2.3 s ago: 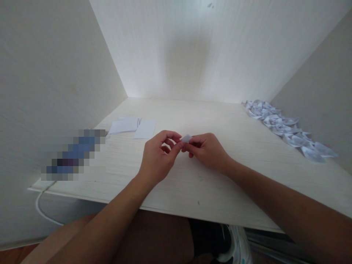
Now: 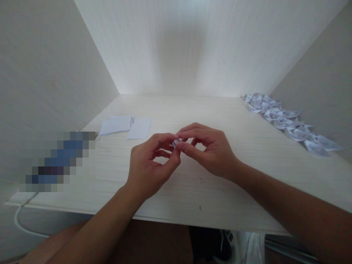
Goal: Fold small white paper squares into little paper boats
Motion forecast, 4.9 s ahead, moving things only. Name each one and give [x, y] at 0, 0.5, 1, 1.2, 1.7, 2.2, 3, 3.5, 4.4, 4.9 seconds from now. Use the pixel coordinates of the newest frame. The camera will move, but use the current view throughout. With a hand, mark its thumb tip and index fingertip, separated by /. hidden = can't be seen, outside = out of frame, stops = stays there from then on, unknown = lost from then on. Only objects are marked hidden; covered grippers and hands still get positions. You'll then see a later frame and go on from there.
small folded white paper: [176, 143] [178, 144] [179, 144] [177, 144] [175, 141] [172, 142] [172, 140] [172, 142] [170, 139] [175, 143]
left hand: [180, 149]/[178, 139] [181, 149]/[184, 137] [181, 152]/[184, 138] [183, 151]/[182, 138] [177, 143]/[172, 128] [178, 146]/[171, 125] [178, 148]/[171, 124] [167, 131]/[169, 127] [164, 130]/[164, 131] [166, 138]/[169, 130]
right hand: [176, 146]/[173, 141] [181, 143]/[180, 140] [182, 147]/[179, 147] [182, 146]/[177, 146] [182, 145]/[173, 140] [178, 154]/[170, 137] [177, 152]/[170, 140] [177, 149]/[173, 140] [175, 148]/[179, 147] [185, 142]/[185, 136]

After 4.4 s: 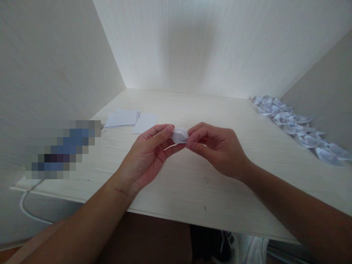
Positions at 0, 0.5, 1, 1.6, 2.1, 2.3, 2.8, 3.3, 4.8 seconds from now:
small folded white paper: [180, 136] [187, 140] [191, 150] [193, 153] [186, 139] [187, 140] [188, 140] [187, 142] [193, 143]
left hand: [174, 126]/[174, 128] [178, 135]/[181, 127] [186, 149]/[190, 142] [192, 150]/[198, 152] [187, 136]/[178, 134] [190, 138]/[184, 133] [187, 144]/[188, 133] [188, 143]/[181, 133] [191, 142]/[183, 132]
right hand: [185, 145]/[188, 145] [198, 139]/[198, 134] [202, 142]/[198, 137] [196, 147]/[196, 142] [194, 131]/[188, 137] [186, 139]/[185, 139] [187, 140]/[188, 143] [181, 144]/[186, 152] [180, 156]/[186, 158]

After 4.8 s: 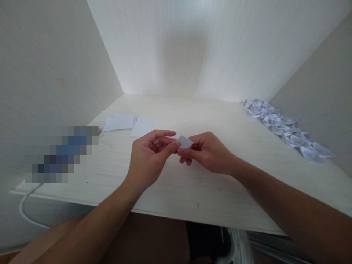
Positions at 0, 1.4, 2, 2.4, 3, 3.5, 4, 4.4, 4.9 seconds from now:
small folded white paper: [185, 144] [178, 144] [175, 147] [176, 147] [174, 148] stops
left hand: [183, 143]/[176, 134] [180, 152]/[176, 128] [176, 155]/[174, 147] [173, 153]/[174, 144] [174, 155]/[172, 148] [173, 153]/[172, 145] [174, 152]/[172, 147] [172, 151]/[172, 145] [176, 153]/[169, 148]
right hand: [173, 156]/[179, 158] [178, 147]/[182, 149] [177, 152]/[181, 147] [176, 157]/[182, 149] [176, 156]/[177, 148] [175, 151]/[177, 148] stops

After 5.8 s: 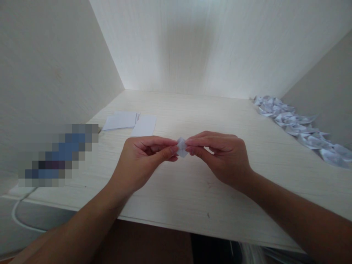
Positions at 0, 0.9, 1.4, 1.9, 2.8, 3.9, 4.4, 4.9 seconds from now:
small folded white paper: [182, 147] [183, 154] [184, 158] [184, 156] [182, 151] [184, 146] [184, 148] [184, 152]
left hand: [181, 148]/[178, 143] [188, 155]/[180, 149] [190, 157]/[175, 154] [188, 156]/[179, 150] [184, 158]/[184, 145] [182, 149]/[182, 148] [185, 148]/[185, 150] [184, 149]/[184, 155]
right hand: [186, 148]/[182, 148] [178, 156]/[182, 152] [179, 157]/[182, 141] [182, 155]/[192, 152] [183, 159]/[183, 147] [181, 149]/[185, 149] [181, 150]/[184, 151] [181, 149]/[186, 155]

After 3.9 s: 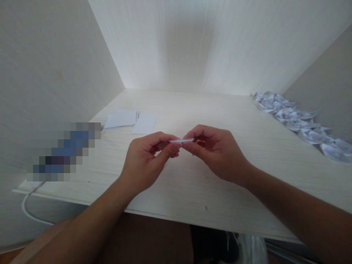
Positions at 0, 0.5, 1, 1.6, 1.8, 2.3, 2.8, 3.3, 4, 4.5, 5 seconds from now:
small folded white paper: [182, 142] [182, 143] [182, 147] [182, 154] [184, 151] [184, 154] [185, 146] [184, 141] [187, 138] stops
left hand: [180, 145]/[181, 143] [183, 143]/[183, 145] [183, 144]/[182, 150] [185, 150]/[180, 157] [186, 146]/[182, 153] [188, 148]/[181, 155] [184, 144]/[180, 142] [184, 135]/[178, 137] [184, 131]/[183, 130] [182, 134]/[181, 129] [182, 139]/[182, 133]
right hand: [179, 145]/[183, 144] [179, 145]/[182, 146] [179, 144]/[185, 150] [179, 148]/[187, 155] [180, 146]/[190, 154] [179, 149]/[189, 156] [190, 149]/[182, 144] [188, 143]/[189, 143] [192, 137]/[190, 137] [194, 135]/[193, 130] [192, 139]/[193, 133]

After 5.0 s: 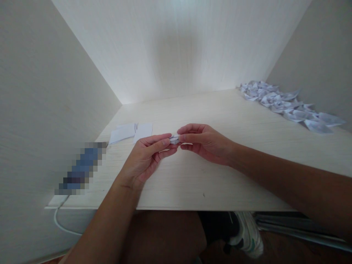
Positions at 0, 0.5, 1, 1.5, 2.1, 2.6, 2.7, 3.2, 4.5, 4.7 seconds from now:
left hand: [172, 140]/[171, 135] [175, 142]/[172, 138] [173, 144]/[170, 139] [174, 144]/[170, 139] [175, 144]/[171, 138] [175, 146]/[172, 141] [176, 146]/[172, 141] [177, 141]/[171, 136] [181, 143]/[172, 139] [181, 142]/[172, 137]
right hand: [178, 138]/[179, 133] [178, 142]/[180, 134] [174, 146]/[175, 140] [175, 142]/[177, 141] [176, 144]/[179, 143] [172, 147]/[175, 147] [171, 147]/[175, 146] [172, 142]/[177, 143] stops

